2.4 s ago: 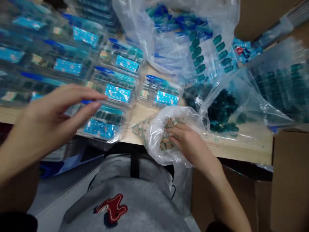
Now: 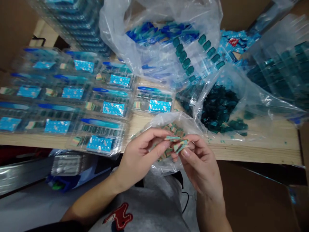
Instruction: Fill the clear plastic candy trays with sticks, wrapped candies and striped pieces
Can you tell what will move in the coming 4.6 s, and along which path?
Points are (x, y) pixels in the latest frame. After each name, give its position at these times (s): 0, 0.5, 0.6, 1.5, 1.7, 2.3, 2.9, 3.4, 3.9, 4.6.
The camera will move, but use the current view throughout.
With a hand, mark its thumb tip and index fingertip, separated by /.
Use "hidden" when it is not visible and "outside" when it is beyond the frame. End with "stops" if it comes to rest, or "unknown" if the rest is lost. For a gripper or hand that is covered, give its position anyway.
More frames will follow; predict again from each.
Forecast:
bunch of striped pieces: (177, 143) (176, 145) (176, 145) (176, 143) (175, 144) (170, 138) (174, 134) (174, 135) (177, 141) (170, 143)
left hand: (168, 141)/(173, 139) (171, 148)/(175, 141) (171, 149)/(175, 142) (168, 146)/(172, 140) (169, 146)/(173, 141) (161, 137)/(167, 142) (164, 136)/(173, 135) (163, 133)/(171, 133) (169, 142)/(175, 141) (165, 146)/(179, 133)
right hand: (182, 149)/(183, 142) (176, 149)/(185, 147) (176, 150)/(185, 149) (188, 149)/(196, 151) (180, 153)/(186, 155) (177, 144)/(174, 143) (176, 134)/(181, 132) (177, 139)/(181, 133) (177, 142)/(183, 138) (170, 148)/(174, 143)

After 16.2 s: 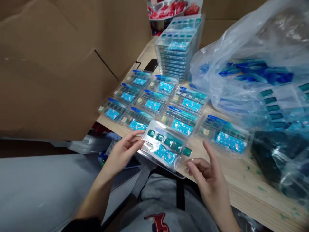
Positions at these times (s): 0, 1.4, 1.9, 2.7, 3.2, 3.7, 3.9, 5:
clear tray lid with green candies: (165, 147) (167, 154) stops
clear tray lid with green candies: (274, 113) (274, 113) (273, 107) (245, 135) (244, 158) (230, 142) (230, 138) (229, 138)
clear tray lid with green candies: (303, 97) (303, 97) (303, 97) (303, 97) (303, 97) (303, 97) (303, 97) outside
left hand: (146, 140)/(146, 132) (266, 137)/(289, 118) (266, 120)/(281, 119) (214, 125)/(213, 118) (234, 132)/(248, 134) (207, 129)/(211, 123) (211, 121)/(216, 121) outside
right hand: (192, 161)/(201, 140) (246, 171)/(223, 157) (249, 162)/(230, 152) (270, 147)/(271, 141) (272, 160)/(254, 141) (263, 153)/(270, 144) (251, 152)/(255, 142) (281, 160)/(282, 144)

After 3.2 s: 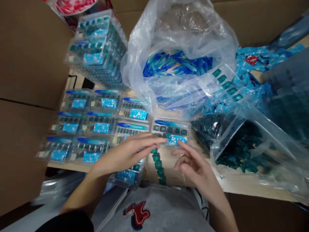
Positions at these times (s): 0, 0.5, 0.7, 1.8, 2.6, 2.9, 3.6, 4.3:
clear tray lid with green candies: (163, 168) (168, 144) (171, 137) (171, 134) stops
clear tray lid with green candies: (226, 86) (226, 86) (226, 86) (226, 68) (118, 138) (125, 136) hidden hidden
left hand: (156, 145)/(169, 140) (147, 140)/(152, 131) (152, 128)/(158, 125) (198, 78)/(199, 78) (102, 137)/(103, 128) (112, 137)/(112, 129) (193, 138)/(209, 134) outside
right hand: (181, 162)/(176, 143) (187, 147)/(193, 136) (183, 147)/(187, 135) (194, 152)/(192, 140) (146, 141)/(147, 125) (145, 139)/(140, 132) unknown

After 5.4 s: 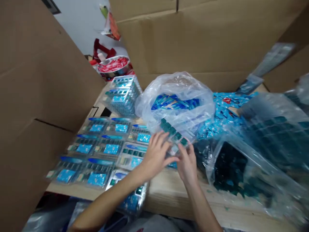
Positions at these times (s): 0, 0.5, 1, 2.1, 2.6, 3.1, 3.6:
stack of clear lids with green candies: (173, 134) (166, 138) (162, 138) (175, 133) (174, 136) (146, 140) (146, 141)
clear tray lid with green candies: hidden hidden hidden (141, 132) (142, 132) (130, 129) (130, 129)
left hand: (176, 152)/(171, 145) (155, 157)/(160, 156) (157, 153)/(162, 146) (131, 135)/(130, 128) (132, 134)/(131, 131) (145, 162)/(146, 160) (107, 156)/(108, 155)
right hand: (182, 142)/(184, 139) (179, 145)/(178, 143) (173, 152)/(174, 148) (187, 142)/(185, 138) (185, 143)/(185, 140) (156, 151)/(158, 145) (156, 150)/(156, 143)

